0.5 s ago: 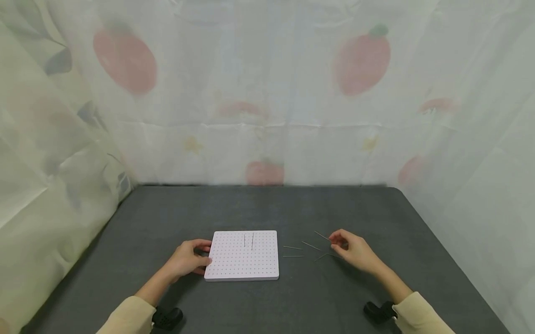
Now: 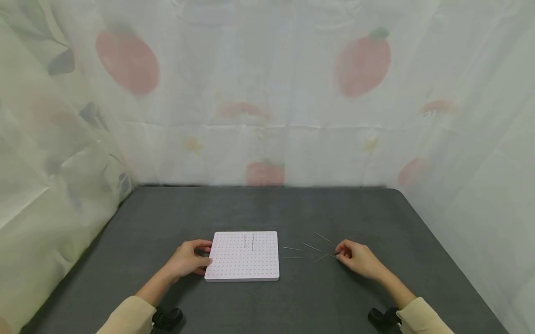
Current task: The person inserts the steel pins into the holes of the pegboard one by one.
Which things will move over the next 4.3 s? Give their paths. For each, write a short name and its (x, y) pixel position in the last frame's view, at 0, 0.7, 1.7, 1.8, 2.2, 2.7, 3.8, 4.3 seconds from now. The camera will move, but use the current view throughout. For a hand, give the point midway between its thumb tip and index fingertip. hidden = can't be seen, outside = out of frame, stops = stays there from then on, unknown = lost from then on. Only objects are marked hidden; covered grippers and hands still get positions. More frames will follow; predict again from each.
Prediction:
thin steel pin: (334, 255) (334, 257) (333, 257) (333, 257) (330, 254) (325, 243) (294, 230) (279, 229)
right hand: (332, 257) (333, 260) (333, 260) (333, 260) (329, 255) (322, 244) (290, 231) (275, 230)

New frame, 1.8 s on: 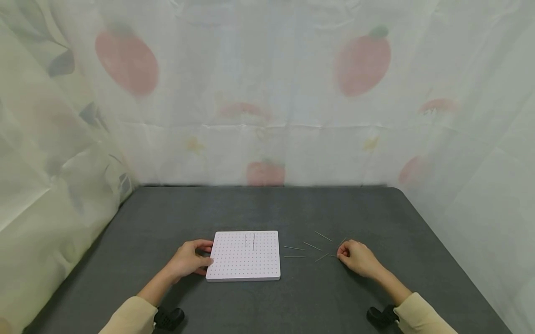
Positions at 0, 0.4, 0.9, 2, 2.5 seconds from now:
thin steel pin: (334, 256) (331, 253) (326, 242) (295, 230) (280, 229)
right hand: (334, 259) (330, 254) (323, 243) (290, 230) (276, 229)

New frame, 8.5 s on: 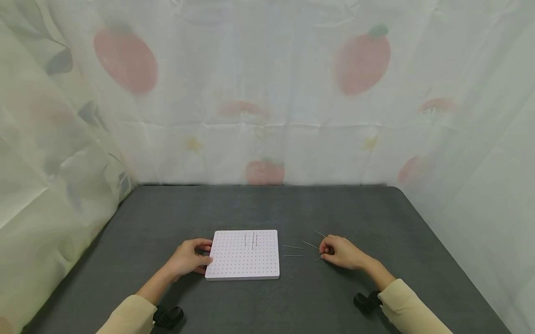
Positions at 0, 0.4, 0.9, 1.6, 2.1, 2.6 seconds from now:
thin steel pin: (320, 256) (321, 257) (321, 256) (316, 244) (305, 234) (290, 233)
right hand: (317, 257) (317, 258) (317, 256) (311, 242) (300, 236) (286, 236)

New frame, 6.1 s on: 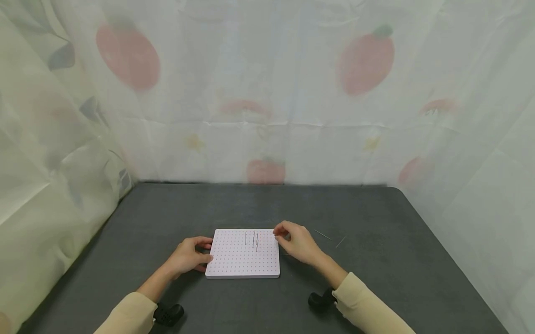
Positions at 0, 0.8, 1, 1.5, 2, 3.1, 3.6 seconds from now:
thin steel pin: (291, 256) (291, 256) (291, 256) (292, 255) (293, 255) (290, 240) (277, 234)

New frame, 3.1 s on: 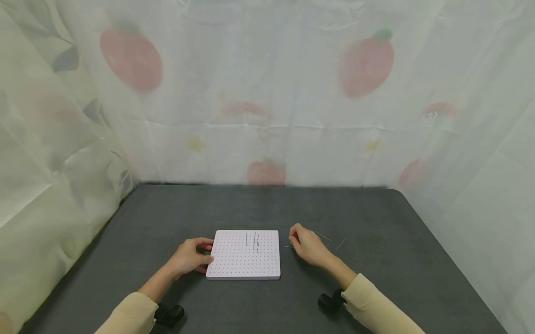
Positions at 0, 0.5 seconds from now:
thin steel pin: (290, 241) (277, 236)
right hand: (285, 240) (274, 236)

